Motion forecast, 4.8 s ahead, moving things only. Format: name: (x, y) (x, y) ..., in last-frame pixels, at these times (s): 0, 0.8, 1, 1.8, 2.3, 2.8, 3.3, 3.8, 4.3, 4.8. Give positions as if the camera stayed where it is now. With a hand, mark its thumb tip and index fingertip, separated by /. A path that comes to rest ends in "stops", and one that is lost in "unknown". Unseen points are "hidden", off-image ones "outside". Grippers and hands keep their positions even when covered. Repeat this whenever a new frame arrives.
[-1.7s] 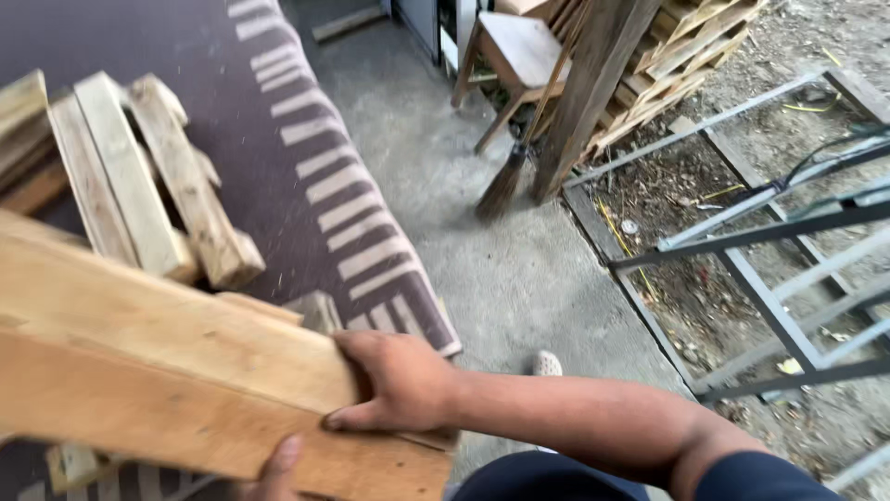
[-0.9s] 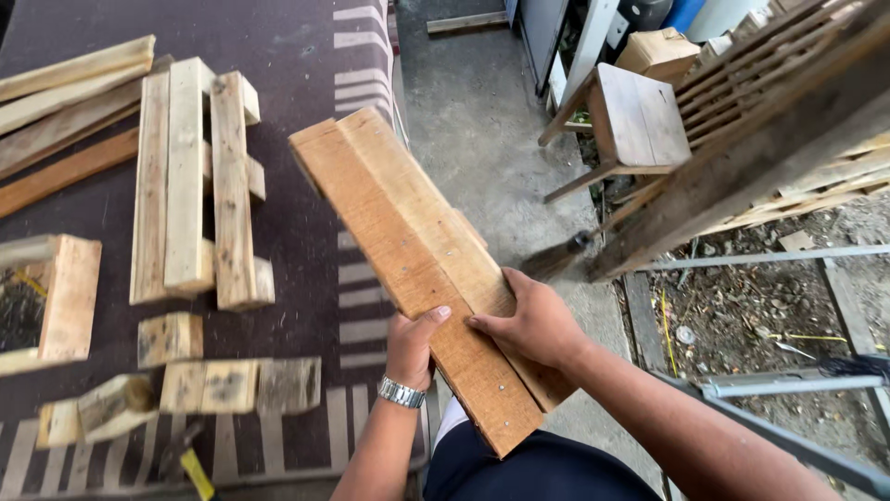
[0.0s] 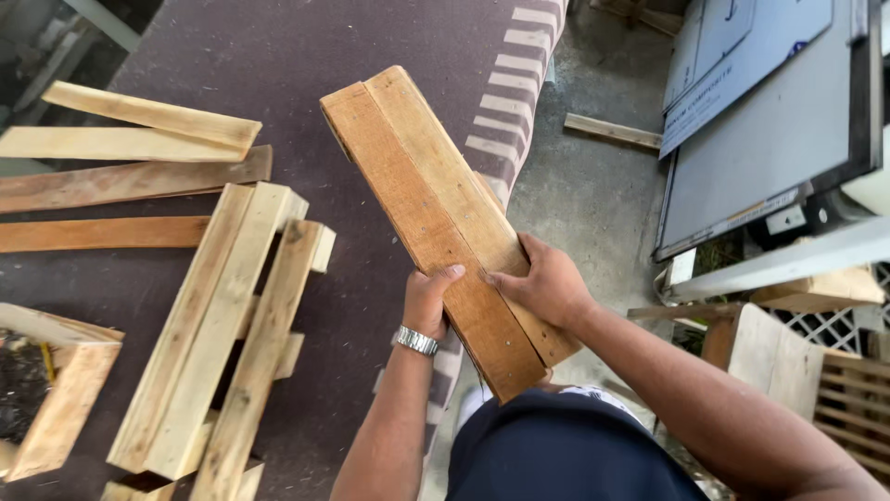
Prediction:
orange-brown plank with blocks: (428, 239) (434, 17) outside outside (426, 16) stops
tan plank with blocks: (469, 216) (460, 3) outside outside outside (453, 7) outside outside outside outside
pale dark-stained plank with blocks: (264, 355) (264, 355) (264, 355) (264, 355) (264, 355) (264, 355) (313, 311) (384, 199) (447, 168) (441, 105)
left hand: (457, 266)/(457, 246) (476, 63)/(476, 61) (468, 28)/(467, 31) (470, 25)/(470, 47) (450, 53)/(442, 78) (302, 302)/(320, 298) (356, 267)/(349, 275) (389, 196)/(394, 200) (219, 284)/(169, 304) (228, 293)/(193, 308)
right hand: (488, 276)/(511, 240) (500, 38)/(508, 23) outside (480, 1)/outside (483, 16)/(482, 2) (488, 47)/(478, 16) (495, 59)/(478, 16) (451, 178)/(402, 167) (502, 143)/(461, 127) (515, 125)/(506, 84)

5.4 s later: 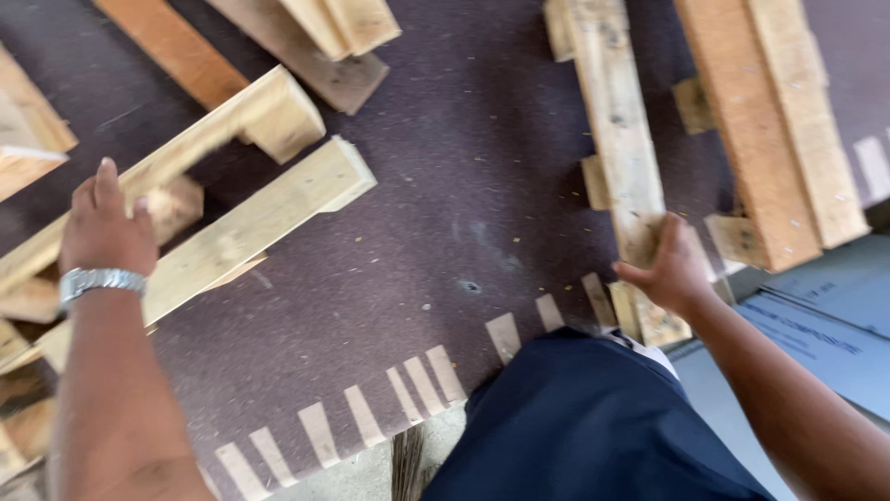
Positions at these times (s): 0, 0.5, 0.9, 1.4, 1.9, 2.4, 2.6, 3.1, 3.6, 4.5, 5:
pale dark-stained plank with blocks: (626, 153) (626, 158) (627, 166) (632, 170) (624, 172) (620, 156) (615, 145) (618, 139) outside outside outside
pink-grained knotty plank with blocks: (153, 174) (142, 198) (287, 180) (490, 156) (523, 172) (540, 165) (540, 162) (544, 157) (535, 144) (650, 110) (640, 108)
left hand: (151, 205)/(101, 163) (185, 236)/(129, 186) unknown
right hand: (615, 268)/(671, 214) (619, 270)/(663, 226) (617, 268)/(667, 216) (628, 240)/(647, 222) (622, 220)/(625, 219) (614, 200)/(625, 191) (605, 195)/(623, 188) (619, 190)/(633, 193) outside (845, 87)/outside (853, 95)/outside

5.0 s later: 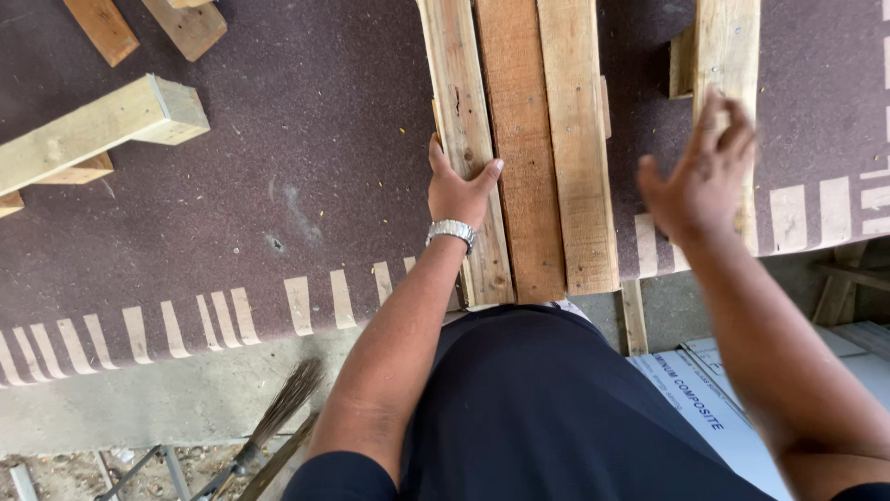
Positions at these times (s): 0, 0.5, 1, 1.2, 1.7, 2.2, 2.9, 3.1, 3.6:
tan plank with blocks: (576, 111) (625, 85) (383, 133) (384, 140) (386, 155) (404, 160) stops
pink-grained knotty plank with blocks: (462, 118) (391, 149) (334, 147) (336, 155) (352, 162) (372, 166) stops
pale greenish plank with blocks: (58, 143) (58, 143) (58, 143) (58, 143) (58, 143) (58, 143) (46, 153) (113, 172) (308, 196)
left hand: (501, 164)/(429, 140) (424, 197)/(359, 167) (359, 175)/(304, 169) (361, 177)/(299, 164) (377, 200)/(311, 173) (386, 204)/(332, 174) (93, 124)/(109, 119) (192, 196)/(186, 182) (335, 263)/(338, 237)
right hand: (652, 155)/(723, 84) (619, 147)/(638, 145) (391, 187)/(416, 167) (393, 197)/(415, 181) (386, 218)/(415, 195) (396, 231)/(431, 204) stops

